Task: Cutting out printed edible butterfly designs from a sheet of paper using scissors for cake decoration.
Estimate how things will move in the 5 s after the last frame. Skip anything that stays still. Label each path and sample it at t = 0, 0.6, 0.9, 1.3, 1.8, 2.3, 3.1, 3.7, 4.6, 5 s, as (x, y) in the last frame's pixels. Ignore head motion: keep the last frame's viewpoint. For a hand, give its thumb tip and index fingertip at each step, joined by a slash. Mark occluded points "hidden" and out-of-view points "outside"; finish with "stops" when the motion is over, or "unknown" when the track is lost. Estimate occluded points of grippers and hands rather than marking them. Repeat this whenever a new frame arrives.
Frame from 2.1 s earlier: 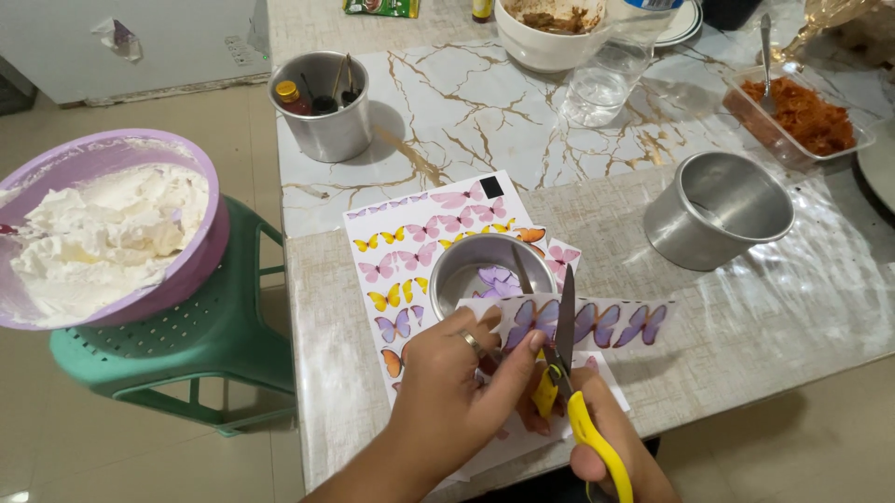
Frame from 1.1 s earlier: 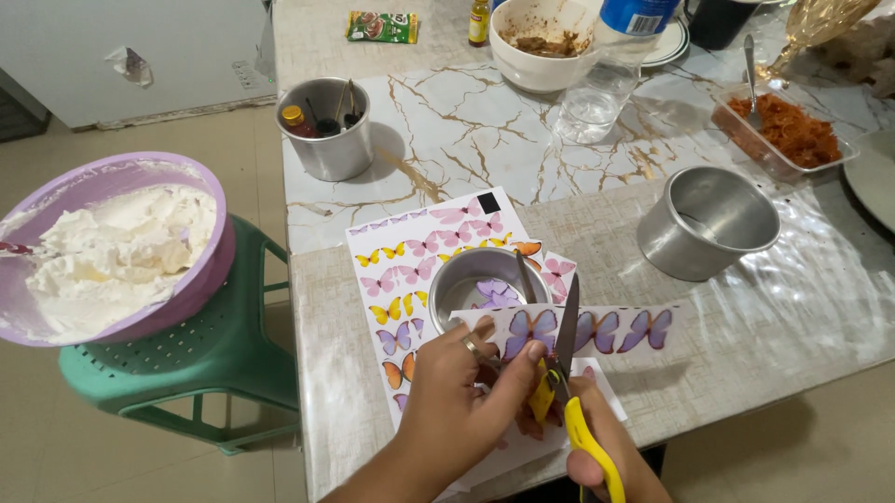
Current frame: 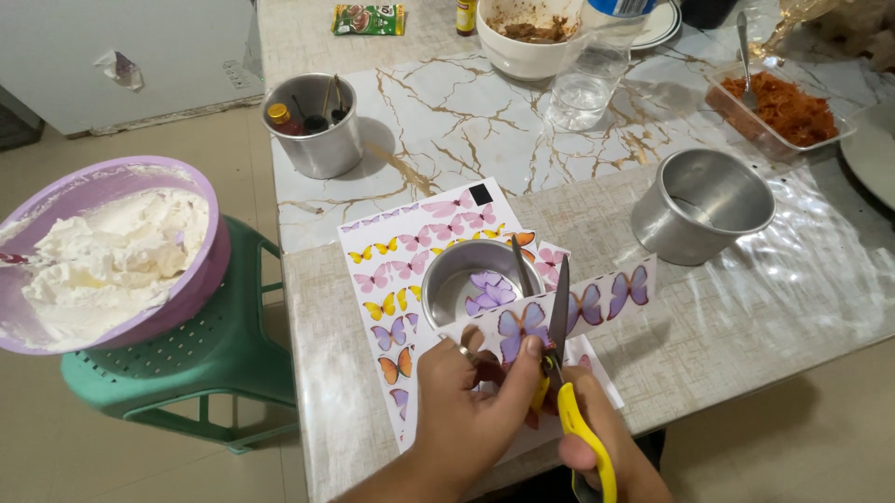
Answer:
paper strip of purple butterflies: (554, 313) (541, 320) (544, 318) (545, 322) (551, 325) (559, 324) (561, 329) (561, 322) (552, 346) (532, 338)
left hand: (535, 349)/(515, 373) (524, 351)/(529, 349) (520, 353)/(525, 349) (522, 343)/(529, 354) (526, 345)/(536, 353) (531, 342)/(524, 365) (525, 336)/(502, 370) (529, 339)/(516, 356) (516, 345)/(495, 362) (498, 346)/(489, 355)
right hand: (577, 443)/(544, 375) (572, 464)/(530, 388) (560, 448)/(531, 385) (564, 452)/(525, 403) (579, 455)/(527, 383) (578, 456)/(536, 372) (581, 455)/(523, 395) (579, 451)/(517, 399) (554, 418)/(526, 383) (539, 403)/(516, 409)

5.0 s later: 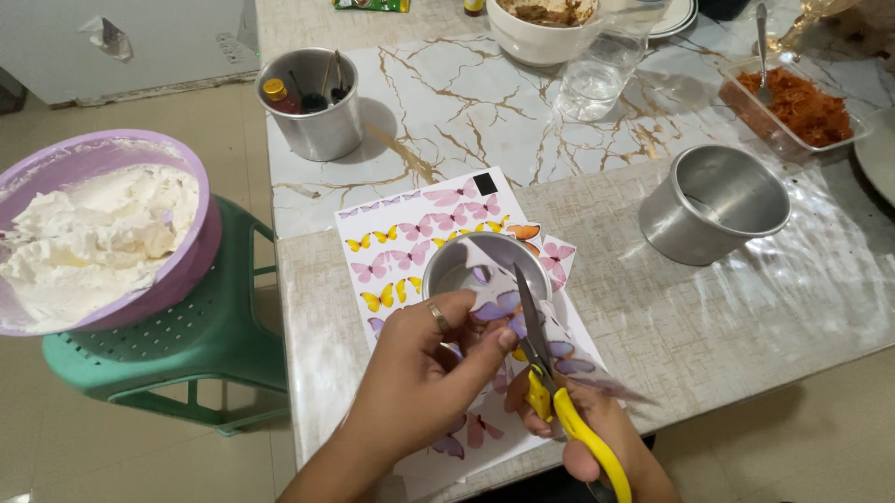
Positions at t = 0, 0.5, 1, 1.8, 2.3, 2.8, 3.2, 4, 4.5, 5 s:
yellow-handled scissors: (545, 377) (548, 379) (547, 371) (537, 369) (538, 372) (542, 369) (545, 370) (534, 374) (531, 377) (565, 379)
paper strip of purple butterflies: (543, 333) (536, 334) (523, 327) (520, 316) (518, 298) (530, 312) (522, 309) (506, 310) (506, 323) (513, 341)
left hand: (507, 340)/(496, 349) (509, 349)/(506, 355) (496, 342)/(489, 355) (486, 323)/(492, 312) (482, 315)/(488, 318) (494, 324)/(503, 334) (502, 334)/(516, 330) (487, 338)/(504, 340) (486, 332)/(467, 326) (507, 351)/(506, 349)
right hand: (541, 397)/(515, 401) (591, 471)/(517, 361) (563, 395)/(518, 361) (566, 452)/(505, 347) (561, 458)/(513, 357) (564, 452)/(508, 374) (582, 453)/(511, 357) (561, 458)/(506, 395) (548, 455)/(508, 395) (595, 446)/(516, 394)

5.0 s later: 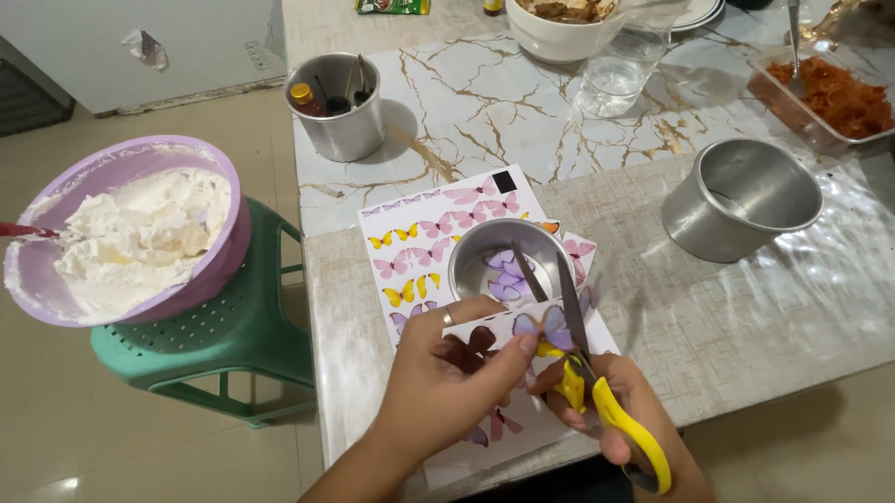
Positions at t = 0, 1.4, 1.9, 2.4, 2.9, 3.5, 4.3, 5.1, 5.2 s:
yellow-handled scissors: (587, 373) (602, 381) (605, 379) (605, 380) (600, 376) (591, 365) (583, 366) stops
paper strip of purple butterflies: (534, 333) (620, 273) (627, 269) (609, 273) (620, 280) (609, 275) (606, 303) (615, 314) (612, 315)
left hand: (528, 341)/(527, 340) (580, 367)/(586, 389) (554, 345)/(557, 361) (566, 359)/(561, 375) (554, 343)/(558, 339) (544, 336)/(551, 339) (529, 330)/(533, 326) (536, 339)/(539, 329) (530, 335)/(529, 317)
right hand: (617, 439)/(538, 388) (628, 454)/(573, 391) (596, 364)/(566, 373) (626, 432)/(565, 379) (607, 394)/(567, 379) (600, 397)/(556, 380) (619, 449)/(544, 383) stops

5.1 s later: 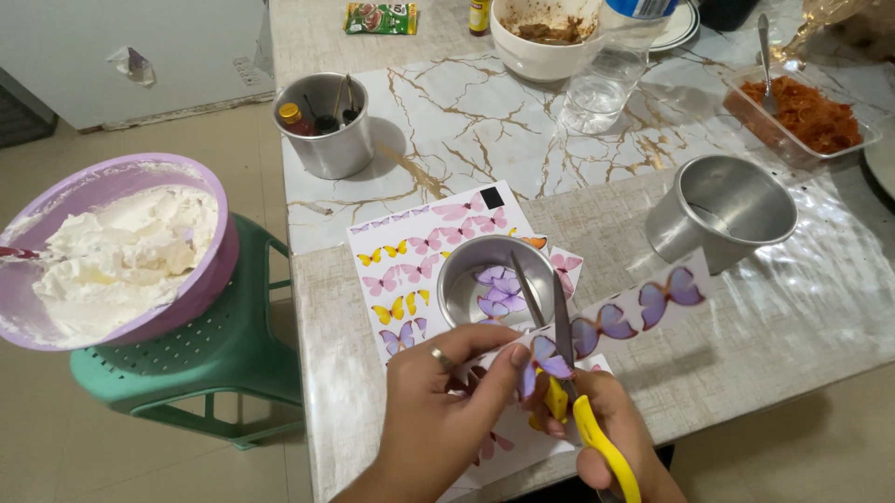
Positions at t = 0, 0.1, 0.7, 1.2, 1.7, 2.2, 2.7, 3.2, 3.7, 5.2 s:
paper strip of purple butterflies: (593, 328) (589, 329) (591, 343) (591, 335) (586, 347) (581, 355) (583, 361) (585, 357) (589, 354) (577, 359)
left hand: (518, 354)/(521, 344) (511, 351)/(510, 333) (503, 350)/(512, 333) (508, 355)/(516, 336) (502, 350)/(499, 322) (522, 345)/(515, 345) (522, 350)/(508, 379) (526, 356)/(517, 379) (539, 361)/(543, 374) (523, 356)/(511, 359)
right hand: (611, 469)/(531, 397) (606, 466)/(527, 394) (564, 421)/(524, 397) (580, 430)/(537, 401) (609, 469)/(539, 414) (605, 462)/(531, 388) (587, 435)/(533, 389) (617, 464)/(539, 399) (613, 463)/(569, 383) (570, 412)/(537, 399)

